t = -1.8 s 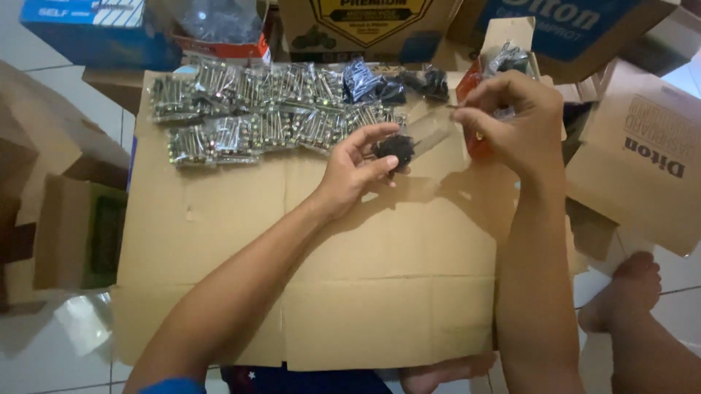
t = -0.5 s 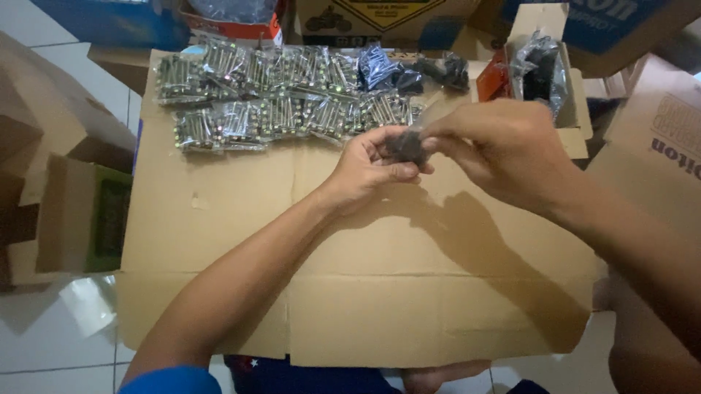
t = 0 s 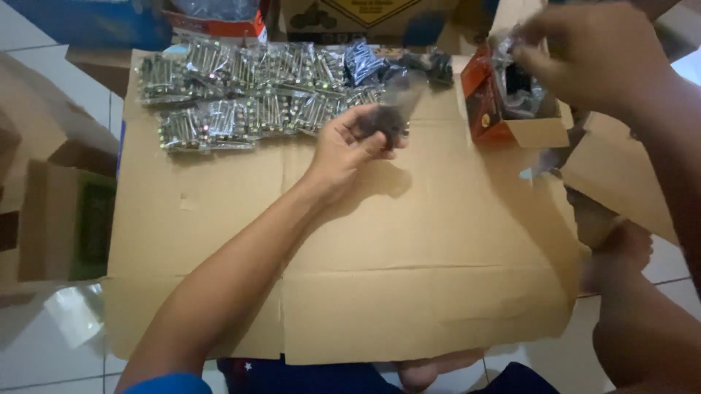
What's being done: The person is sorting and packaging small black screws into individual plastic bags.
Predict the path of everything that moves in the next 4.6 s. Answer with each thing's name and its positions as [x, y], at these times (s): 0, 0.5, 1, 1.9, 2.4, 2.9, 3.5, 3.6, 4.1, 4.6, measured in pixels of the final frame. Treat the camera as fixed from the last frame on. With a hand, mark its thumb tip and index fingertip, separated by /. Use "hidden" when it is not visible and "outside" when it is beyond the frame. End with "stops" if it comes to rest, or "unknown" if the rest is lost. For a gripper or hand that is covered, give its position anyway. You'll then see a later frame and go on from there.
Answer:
small clear plastic bag of black screws: [387, 116] [360, 80] [378, 103] [399, 141] [402, 139] [399, 137] [404, 140] [402, 138] [403, 131] [406, 134]
small black screw: hidden hidden hidden hidden hidden hidden hidden hidden [427, 118] [447, 123]
left hand: [387, 142]/[388, 108] [357, 103]/[357, 77] [376, 123]/[379, 89] [396, 155]/[405, 123] stops
right hand: [528, 51]/[527, 42] [527, 78]/[546, 63] [535, 60]/[545, 52] [449, 146]/[429, 139] [434, 133]/[425, 131] [431, 139]/[428, 137] [436, 147]/[434, 144] [437, 145]/[431, 144] [470, 118]/[441, 113] [444, 140]/[447, 116]

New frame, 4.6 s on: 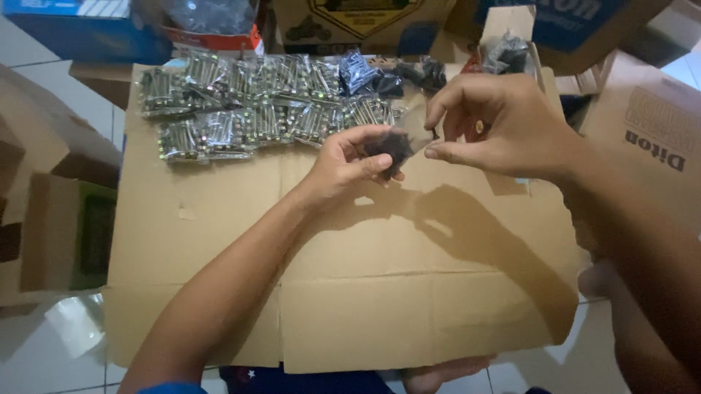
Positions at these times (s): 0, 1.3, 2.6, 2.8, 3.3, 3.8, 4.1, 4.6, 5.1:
small clear plastic bag of black screws: [396, 143] [393, 152] [394, 143] [390, 137] [365, 110] [361, 108] [363, 106] [389, 128] [385, 140]
left hand: [388, 164]/[399, 133] [391, 166]/[400, 139] [383, 157]/[393, 128] [380, 155]/[389, 125] [359, 127]/[361, 101] [345, 123]/[367, 103] [352, 128]/[368, 104] [377, 151]/[385, 122] [381, 158]/[389, 128]
right hand: [433, 150]/[435, 126] [427, 152]/[408, 143] [431, 134]/[423, 130] [439, 128]/[428, 123] [497, 94]/[488, 81] [514, 103]/[515, 93] [516, 108]/[517, 94] [470, 85]/[467, 66] [429, 123]/[399, 117]

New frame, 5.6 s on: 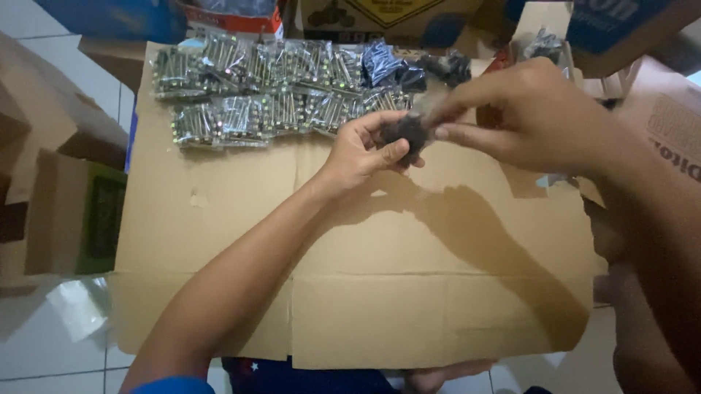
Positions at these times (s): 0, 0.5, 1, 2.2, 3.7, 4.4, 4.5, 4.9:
small clear plastic bag of black screws: [409, 131] [397, 101] [400, 107] [406, 107] [414, 134] [415, 139] [415, 129] [420, 129]
small black screw: hidden hidden hidden hidden [460, 107] [436, 129] [437, 123] [439, 97]
left hand: [408, 149]/[414, 116] [393, 122]/[397, 93] [392, 124]/[397, 96] [396, 127]/[400, 99] [413, 152]/[417, 120] stops
right hand: [451, 130]/[440, 115] [562, 46]/[565, 36] [543, 93]/[543, 80] [542, 83]/[541, 71] [477, 106]/[471, 99] [465, 105]/[457, 102] [452, 110]/[450, 106] [465, 101]/[469, 85]

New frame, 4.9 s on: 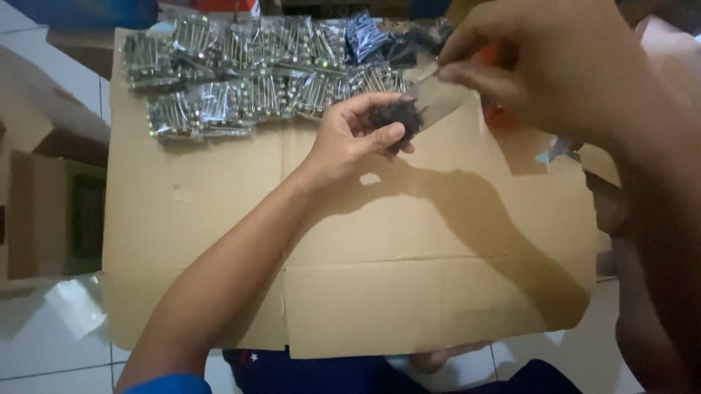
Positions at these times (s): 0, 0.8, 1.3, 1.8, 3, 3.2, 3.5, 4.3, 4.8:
small clear plastic bag of black screws: [406, 114] [401, 115] [403, 116] [397, 117] [305, 25] [315, 33] [323, 37] [348, 50] [393, 86]
left hand: [401, 135]/[405, 104] [400, 133]/[404, 103] [400, 132]/[405, 102] [396, 140]/[400, 99] [302, 45]/[305, 12] [310, 51]/[313, 18] [318, 56]/[324, 26] [342, 73]/[345, 39] [393, 114]/[395, 78]
right hand: [453, 81]/[457, 63] [453, 90]/[445, 77] [441, 82]/[430, 74] [435, 126]/[419, 105] [552, 66]/[547, 48] [548, 67]/[550, 46] [550, 57]/[551, 42] [547, 53]/[541, 33] [548, 8]/[552, 2]

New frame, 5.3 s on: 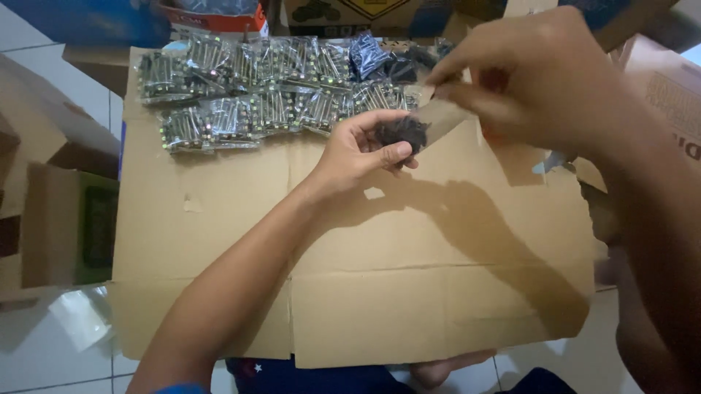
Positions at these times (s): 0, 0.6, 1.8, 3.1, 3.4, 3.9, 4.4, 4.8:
small clear plastic bag of black screws: [410, 130] [398, 112] [398, 120] [344, 58] [355, 64] [357, 67] [363, 69] [370, 75]
left hand: [407, 152]/[412, 118] [393, 132]/[400, 101] [394, 136]/[402, 101] [339, 73]/[345, 47] [348, 80]/[354, 53] [353, 84]/[358, 57] [358, 86]/[362, 57] [366, 90]/[368, 60]
right hand: [452, 91]/[442, 74] [442, 92]/[442, 68] [429, 106]/[423, 100] [529, 49]/[529, 34] [540, 71]/[524, 45] [531, 74]/[528, 53] [527, 71]/[526, 47] [532, 67]/[530, 44]

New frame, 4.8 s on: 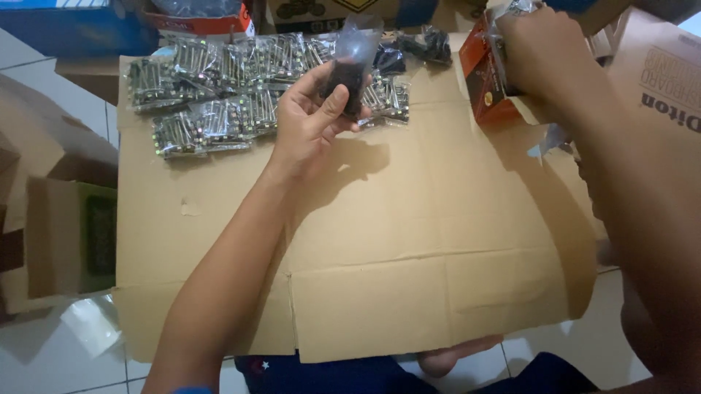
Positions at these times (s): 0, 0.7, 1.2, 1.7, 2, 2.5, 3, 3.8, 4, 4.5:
small clear plastic bag of black screws: [349, 79] [357, 84] [381, 97] [386, 108] [376, 107] [380, 112] [379, 115] [382, 120] [381, 124] [382, 126]
small black screw: hidden hidden hidden [402, 44] [396, 65] hidden hidden hidden hidden hidden
left hand: [345, 94]/[347, 65] [354, 102]/[357, 72] [374, 123]/[378, 91] [378, 131]/[383, 97] [370, 128]/[374, 95] [378, 133]/[383, 98] [374, 130]/[382, 101] [378, 136]/[384, 103] stops

